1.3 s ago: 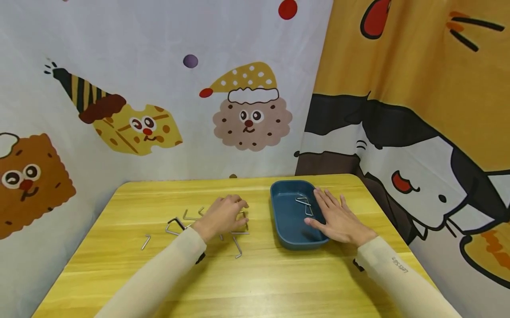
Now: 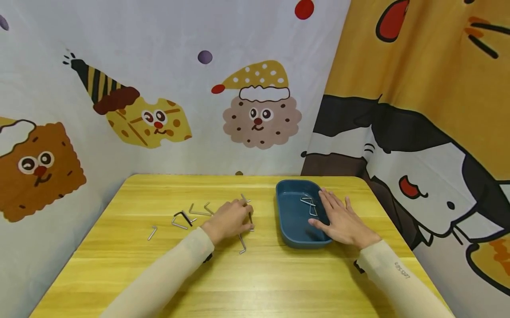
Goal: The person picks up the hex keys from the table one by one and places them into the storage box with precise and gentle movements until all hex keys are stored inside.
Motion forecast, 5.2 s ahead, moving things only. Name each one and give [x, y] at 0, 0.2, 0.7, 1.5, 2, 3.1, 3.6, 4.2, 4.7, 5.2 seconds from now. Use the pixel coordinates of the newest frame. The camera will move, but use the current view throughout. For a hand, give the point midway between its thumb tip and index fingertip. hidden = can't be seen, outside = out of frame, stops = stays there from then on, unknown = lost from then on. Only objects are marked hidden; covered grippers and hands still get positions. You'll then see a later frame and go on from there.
silver hex key: [251, 218] [251, 219] [251, 219] [252, 219] [256, 215] [265, 210] [272, 208] [279, 209] [293, 204] hidden
left hand: [253, 223] [254, 223] [254, 221] [254, 223] [259, 218] [268, 211] [275, 208] [288, 208] [298, 206] [306, 204]

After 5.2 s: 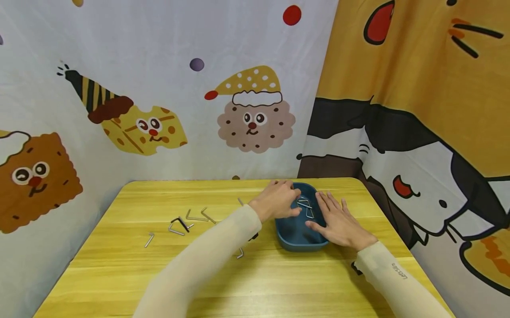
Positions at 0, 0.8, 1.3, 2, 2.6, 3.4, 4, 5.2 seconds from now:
left hand: [301, 206] [310, 208] [307, 206] [288, 198] [263, 196] [240, 203] [244, 206] [246, 207]

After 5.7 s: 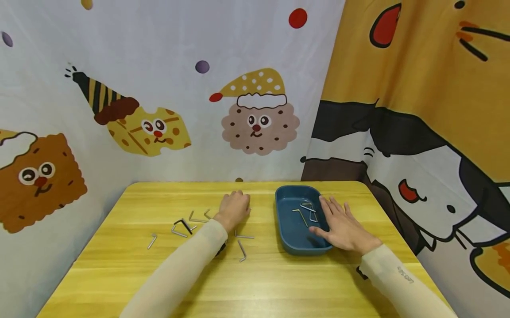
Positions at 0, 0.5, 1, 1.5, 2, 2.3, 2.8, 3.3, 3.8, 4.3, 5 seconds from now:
short silver hex key: hidden hidden hidden [261, 201] [271, 203] [281, 206] [296, 209] [307, 218] [305, 221] stops
left hand: [249, 209] [251, 208] [256, 204] [264, 202] [274, 204] [282, 207] [297, 210] [309, 217] [314, 221] [303, 217] [273, 218]

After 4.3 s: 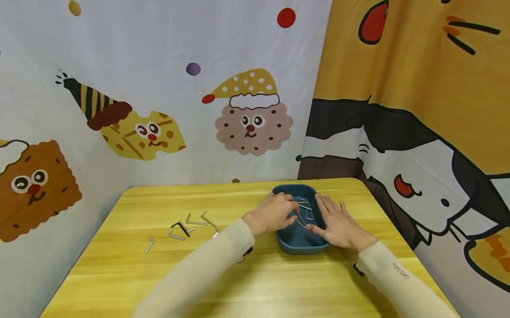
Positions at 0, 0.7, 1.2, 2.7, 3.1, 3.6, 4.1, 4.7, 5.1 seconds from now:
silver hex key: [241, 260] [241, 260] [241, 260] [241, 260] [238, 256] [239, 255] [240, 256] [245, 252] [248, 246]
left hand: [299, 216] [269, 218] [253, 225] [240, 255] [241, 256] [241, 256] [242, 257] [249, 250] [250, 246]

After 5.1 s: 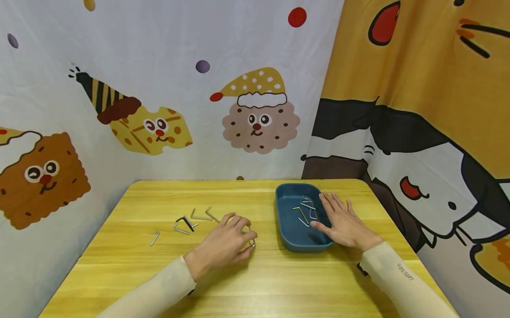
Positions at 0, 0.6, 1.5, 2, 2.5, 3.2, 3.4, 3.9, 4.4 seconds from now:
silver hex key: [254, 242] [264, 235] [286, 224] [290, 217] [293, 208] [292, 200] [292, 199] [293, 201] [290, 207]
left hand: [255, 243] [266, 235] [288, 223] [293, 217] [296, 210] [298, 201] [298, 200] stops

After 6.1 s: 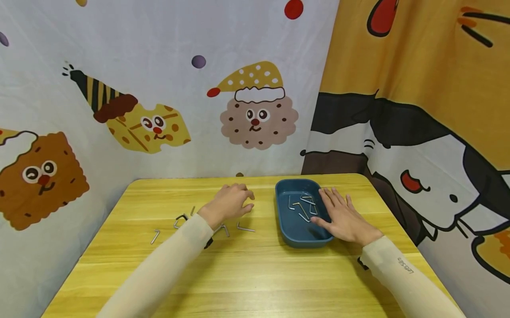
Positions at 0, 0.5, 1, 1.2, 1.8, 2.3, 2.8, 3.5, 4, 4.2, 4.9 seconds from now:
silver hex key: [246, 230] [246, 230] [246, 229] [246, 229] [244, 228] [244, 228] [243, 228] [240, 225] [242, 224] [246, 222] [262, 216]
left hand: [255, 204] [246, 217] [245, 230] [246, 229] [250, 232] [251, 232] [252, 231] [249, 227] [251, 226] [254, 222] [271, 216]

